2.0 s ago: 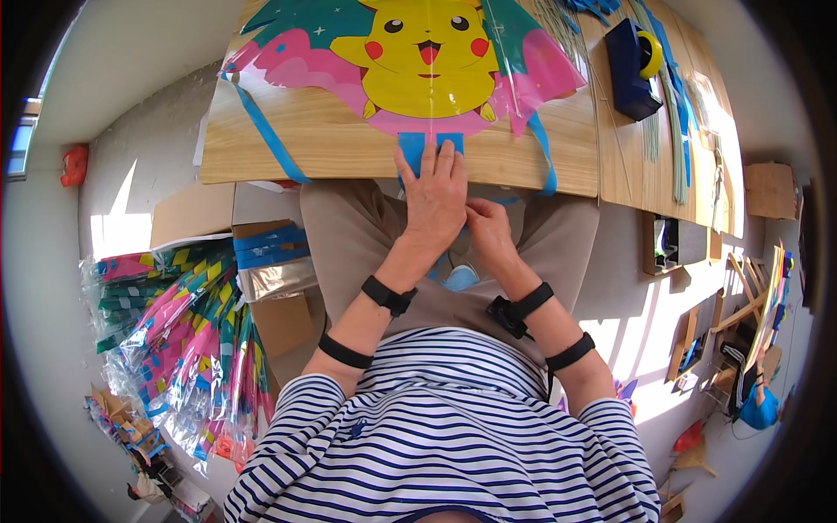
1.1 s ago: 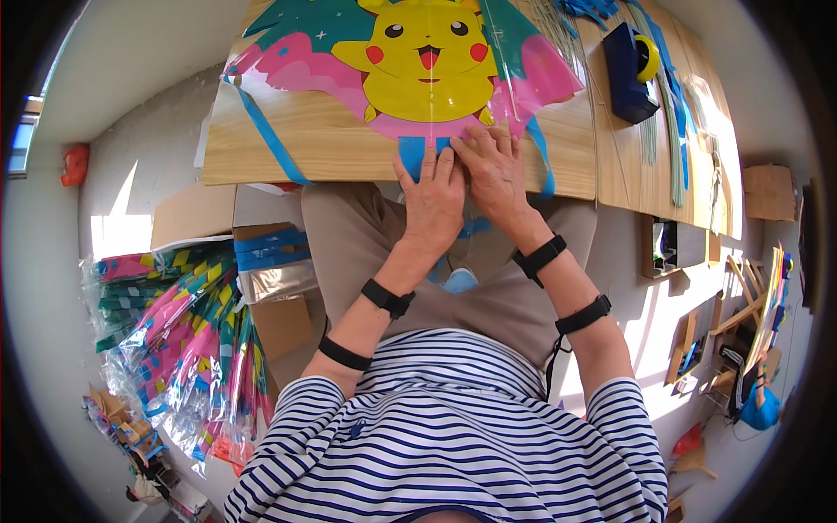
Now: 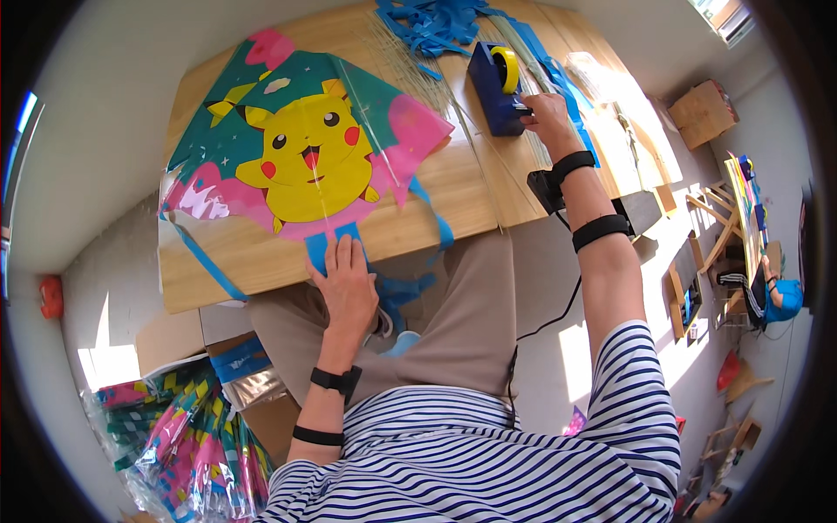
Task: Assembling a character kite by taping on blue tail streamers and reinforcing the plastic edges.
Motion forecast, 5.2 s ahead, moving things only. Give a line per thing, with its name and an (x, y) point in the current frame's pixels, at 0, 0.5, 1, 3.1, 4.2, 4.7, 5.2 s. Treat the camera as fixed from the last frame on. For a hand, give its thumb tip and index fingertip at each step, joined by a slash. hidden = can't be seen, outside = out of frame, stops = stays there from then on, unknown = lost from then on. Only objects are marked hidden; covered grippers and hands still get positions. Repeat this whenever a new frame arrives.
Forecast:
piece of clear tape: hidden (520, 111) (520, 141) (334, 225) stops
right hand: (521, 95)/(524, 102) (526, 112)/(524, 115) (538, 130)/(529, 140) (346, 216)/(346, 217) (344, 216)/(345, 215) (346, 216)/(345, 215) (348, 209)/(347, 207)

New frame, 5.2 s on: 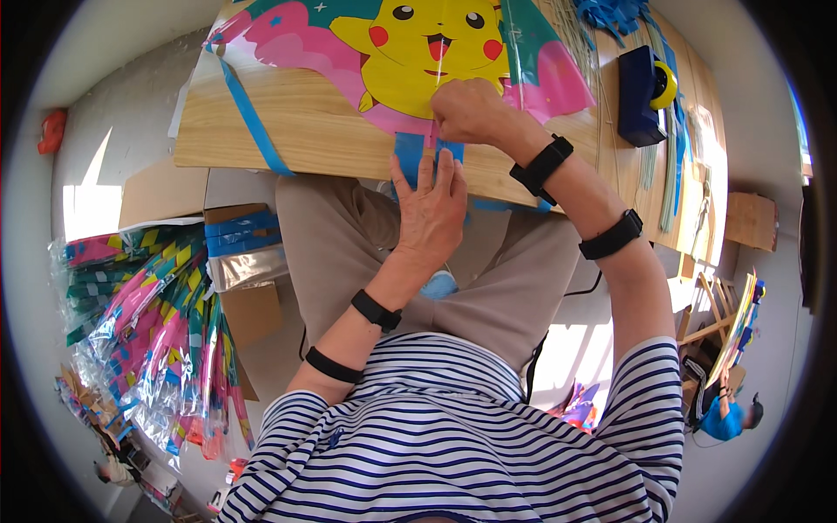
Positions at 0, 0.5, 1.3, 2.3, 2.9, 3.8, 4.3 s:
piece of clear tape: hidden hidden hidden hidden (641, 125) (642, 128) (623, 144)
right hand: (452, 121)/(450, 118) (454, 131)/(468, 123) (442, 130)/(458, 125) (660, 114)/(653, 118) (647, 126)/(643, 128) (643, 135)/(641, 136) (620, 144)/(621, 146)

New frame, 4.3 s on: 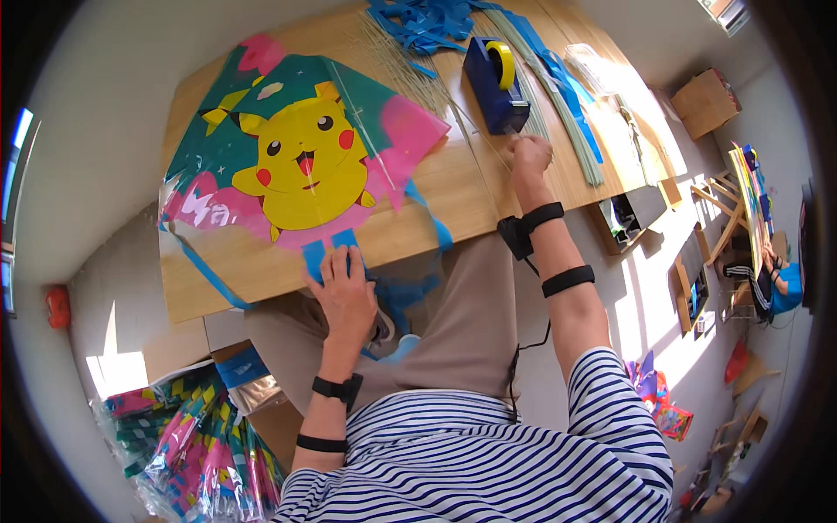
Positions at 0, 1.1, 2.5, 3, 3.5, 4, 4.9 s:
piece of clear tape: (515, 137) (338, 229) (338, 232) (340, 232) (341, 232) (343, 228) hidden
left hand: (372, 286)/(355, 250) (379, 282)/(362, 249) (380, 282)/(363, 251) (378, 278)/(364, 251) (381, 279)/(364, 248) (381, 282)/(364, 250) (341, 262)/(308, 236)
right hand: (513, 139)/(515, 140) (354, 218)/(356, 219) (354, 218)/(355, 220) (354, 210)/(355, 208) (355, 222)/(363, 212) (352, 218)/(365, 210) (400, 180)/(406, 165)

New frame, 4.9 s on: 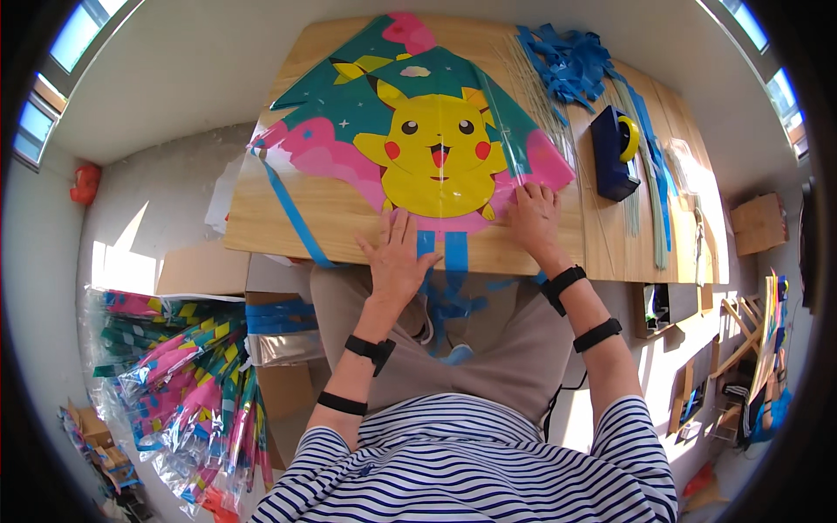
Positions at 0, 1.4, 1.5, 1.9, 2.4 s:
Pikachu kite with blue streamers: (439, 137) (457, 187) stops
left hand: (437, 256)/(415, 220) (440, 311)/(437, 273) stops
right hand: (511, 202)/(520, 192) (463, 152)/(467, 150) (460, 149)/(464, 147) (458, 145)/(463, 142) (455, 144)/(459, 140)

